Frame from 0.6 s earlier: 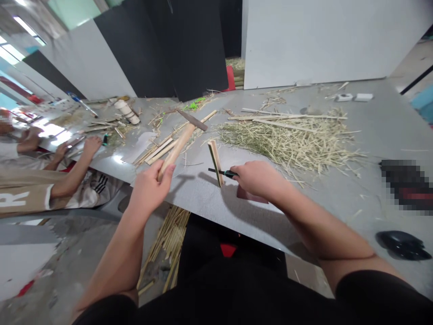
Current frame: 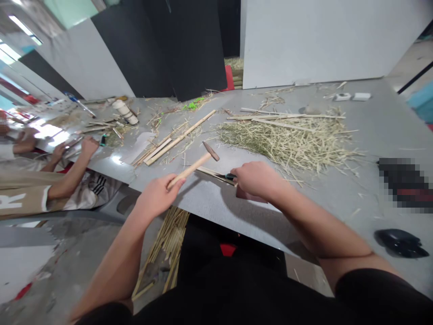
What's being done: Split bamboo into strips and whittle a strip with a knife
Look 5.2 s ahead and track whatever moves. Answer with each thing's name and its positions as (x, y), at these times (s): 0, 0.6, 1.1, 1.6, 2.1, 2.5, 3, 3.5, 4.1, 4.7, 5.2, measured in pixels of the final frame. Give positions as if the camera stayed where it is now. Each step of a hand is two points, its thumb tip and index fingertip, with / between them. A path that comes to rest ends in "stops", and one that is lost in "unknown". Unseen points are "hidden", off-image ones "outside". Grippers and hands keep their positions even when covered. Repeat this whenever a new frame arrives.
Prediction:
wooden-handled hammer: (193, 167) (162, 140) (154, 143) (157, 143) (189, 131) (194, 131) (189, 152) (183, 159) (182, 159) (162, 152) (184, 165)
green and black utility knife: (230, 177) (220, 170) (226, 165) (222, 168) (223, 178) (228, 173) stops
wide bamboo strip: (216, 176) (198, 164) (203, 158) (199, 161) (206, 171) (213, 168) (213, 166) (212, 165) (213, 165) (212, 165) (216, 167)
left hand: (181, 177)/(176, 184) (176, 147)/(182, 152) (179, 146)/(180, 155) (177, 146)/(179, 150) (203, 152)/(198, 149) (209, 156)/(202, 154) (190, 169)/(185, 169) (181, 175)/(177, 180) (177, 175)/(171, 180) (167, 171)/(161, 181) (175, 178)/(164, 188)
right hand: (242, 186)/(241, 181) (226, 174)/(230, 172) (231, 170)/(235, 168) (229, 174)/(232, 172) (228, 178)/(231, 178) (238, 180)/(238, 179) (240, 181)/(240, 179) (241, 183)/(239, 179) (242, 183)/(240, 180) stops

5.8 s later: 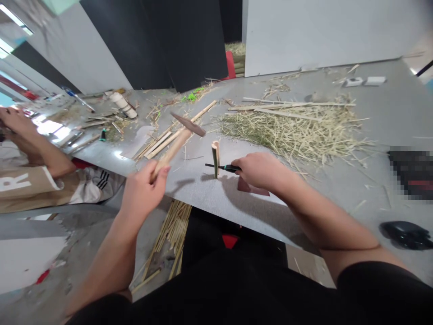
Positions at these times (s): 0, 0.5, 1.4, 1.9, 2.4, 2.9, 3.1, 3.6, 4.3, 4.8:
wooden-handled hammer: (173, 149) (163, 145) (180, 151) (205, 175) (201, 174) (199, 173) (199, 170) (201, 175) (194, 168) (189, 167)
green and black utility knife: (230, 168) (232, 170) (233, 167) (241, 168) (234, 164) (232, 164) (229, 162) (234, 170) (232, 172) (222, 167)
wide bamboo strip: (216, 160) (226, 165) (226, 163) (235, 163) (227, 161) (223, 158) (219, 153) (225, 159) (221, 166) (216, 156)
left hand: (166, 169)/(156, 180) (163, 164)/(154, 176) (175, 166)/(175, 176) (199, 184)/(195, 190) (196, 184)/(193, 191) (195, 183)/(193, 191) (195, 182)/(193, 189) (195, 187)/(191, 191) (189, 180)/(187, 181) (185, 179)/(185, 182)
right hand: (246, 178)/(243, 175) (247, 178)/(245, 171) (242, 174)/(246, 168) (250, 175)/(255, 172) (243, 176)/(241, 159) (245, 177)/(229, 147) (239, 171)/(235, 159) (239, 176)/(240, 170) (237, 179)/(237, 173) (227, 171)/(232, 170)

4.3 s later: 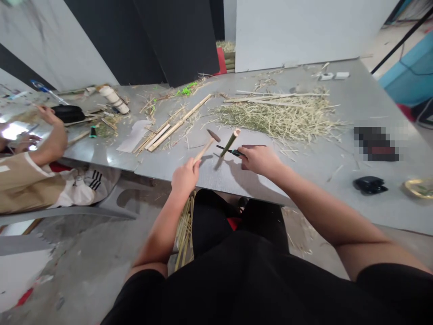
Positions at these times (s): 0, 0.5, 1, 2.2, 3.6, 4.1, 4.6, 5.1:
wooden-handled hammer: (202, 152) (196, 152) (193, 156) (214, 120) (214, 155) (209, 156) (216, 160) (214, 161)
green and black utility knife: (237, 153) (229, 149) (229, 160) (246, 168) (251, 172) stops
wide bamboo strip: (227, 148) (222, 139) (210, 152) (227, 151) (235, 148) (237, 149) (238, 149) (252, 146)
left hand: (200, 162)/(195, 166) (195, 162)/(192, 167) (191, 164)/(189, 170) (219, 138)/(214, 140) (211, 167)/(205, 177) (209, 168)/(205, 175) (212, 171)/(207, 176) (213, 171)/(207, 178)
right hand: (243, 157)/(241, 154) (234, 151)/(236, 151) (232, 163)/(233, 159) (250, 174)/(248, 165) (254, 179)/(253, 169) stops

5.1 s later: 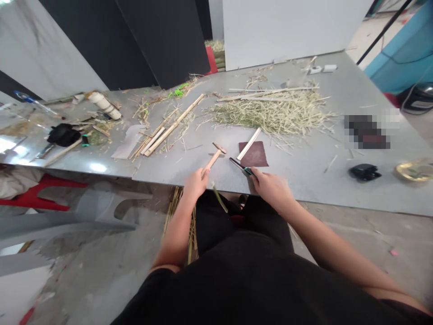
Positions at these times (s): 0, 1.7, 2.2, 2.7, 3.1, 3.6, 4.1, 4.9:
wooden-handled hammer: (212, 162) (181, 163) (181, 163) (181, 163) (176, 151) (173, 145) (169, 149) (169, 149)
green and black utility knife: (248, 171) hidden (271, 142) (251, 142) (242, 145) (201, 155) (252, 137) (259, 134)
wide bamboo strip: (249, 144) (249, 144) (249, 144) (247, 145) (248, 144) (201, 148) (190, 152) (226, 134)
narrow bamboo strip: (220, 199) (244, 219) (251, 223) (203, 180) (169, 156) (162, 149) (181, 165) (192, 145)
left hand: (211, 172)/(206, 180) (244, 219)/(243, 214) (252, 222)/(249, 221) (210, 181)/(202, 178) (176, 158)/(168, 155) (167, 151)/(161, 152) (191, 156)/(186, 158) (232, 130)/(231, 135)

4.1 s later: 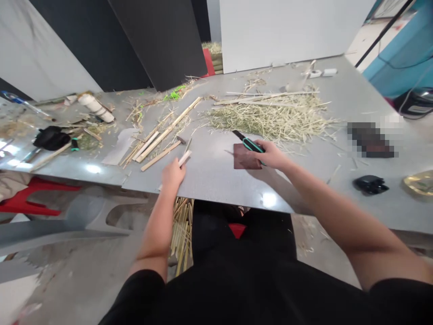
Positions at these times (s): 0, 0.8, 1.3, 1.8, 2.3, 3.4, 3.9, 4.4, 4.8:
green and black utility knife: (250, 144) (258, 140) (256, 144) (257, 143) (257, 143) (258, 134) (257, 140) (264, 137) (257, 141)
wide bamboo strip: (185, 158) (219, 143) (228, 147) (231, 147) (234, 153) (236, 153) stops
narrow bamboo strip: (175, 172) (185, 151) stops
left hand: (186, 163)/(180, 164) (229, 135)/(228, 140) (234, 134)/(238, 143) (236, 138)/(238, 140) (239, 142)/(242, 146) (241, 144)/(242, 154) stops
right hand: (246, 154)/(249, 151) (253, 139)/(256, 145) (252, 141)/(253, 147) unknown

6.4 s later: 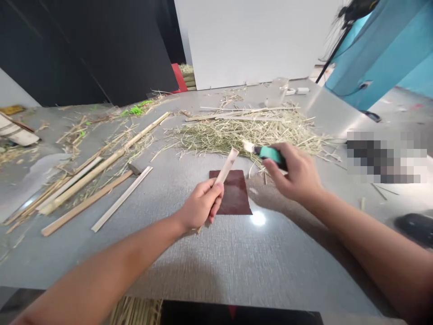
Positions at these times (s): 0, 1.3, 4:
green and black utility knife: (269, 154) (262, 158) (289, 150)
wide bamboo strip: (216, 188) (216, 189) (229, 166)
left hand: (224, 182)/(220, 198) (225, 180)/(217, 194) (215, 283)/(227, 224)
right hand: (265, 159)/(268, 153) (256, 162)/(261, 153) (266, 146)/(271, 158)

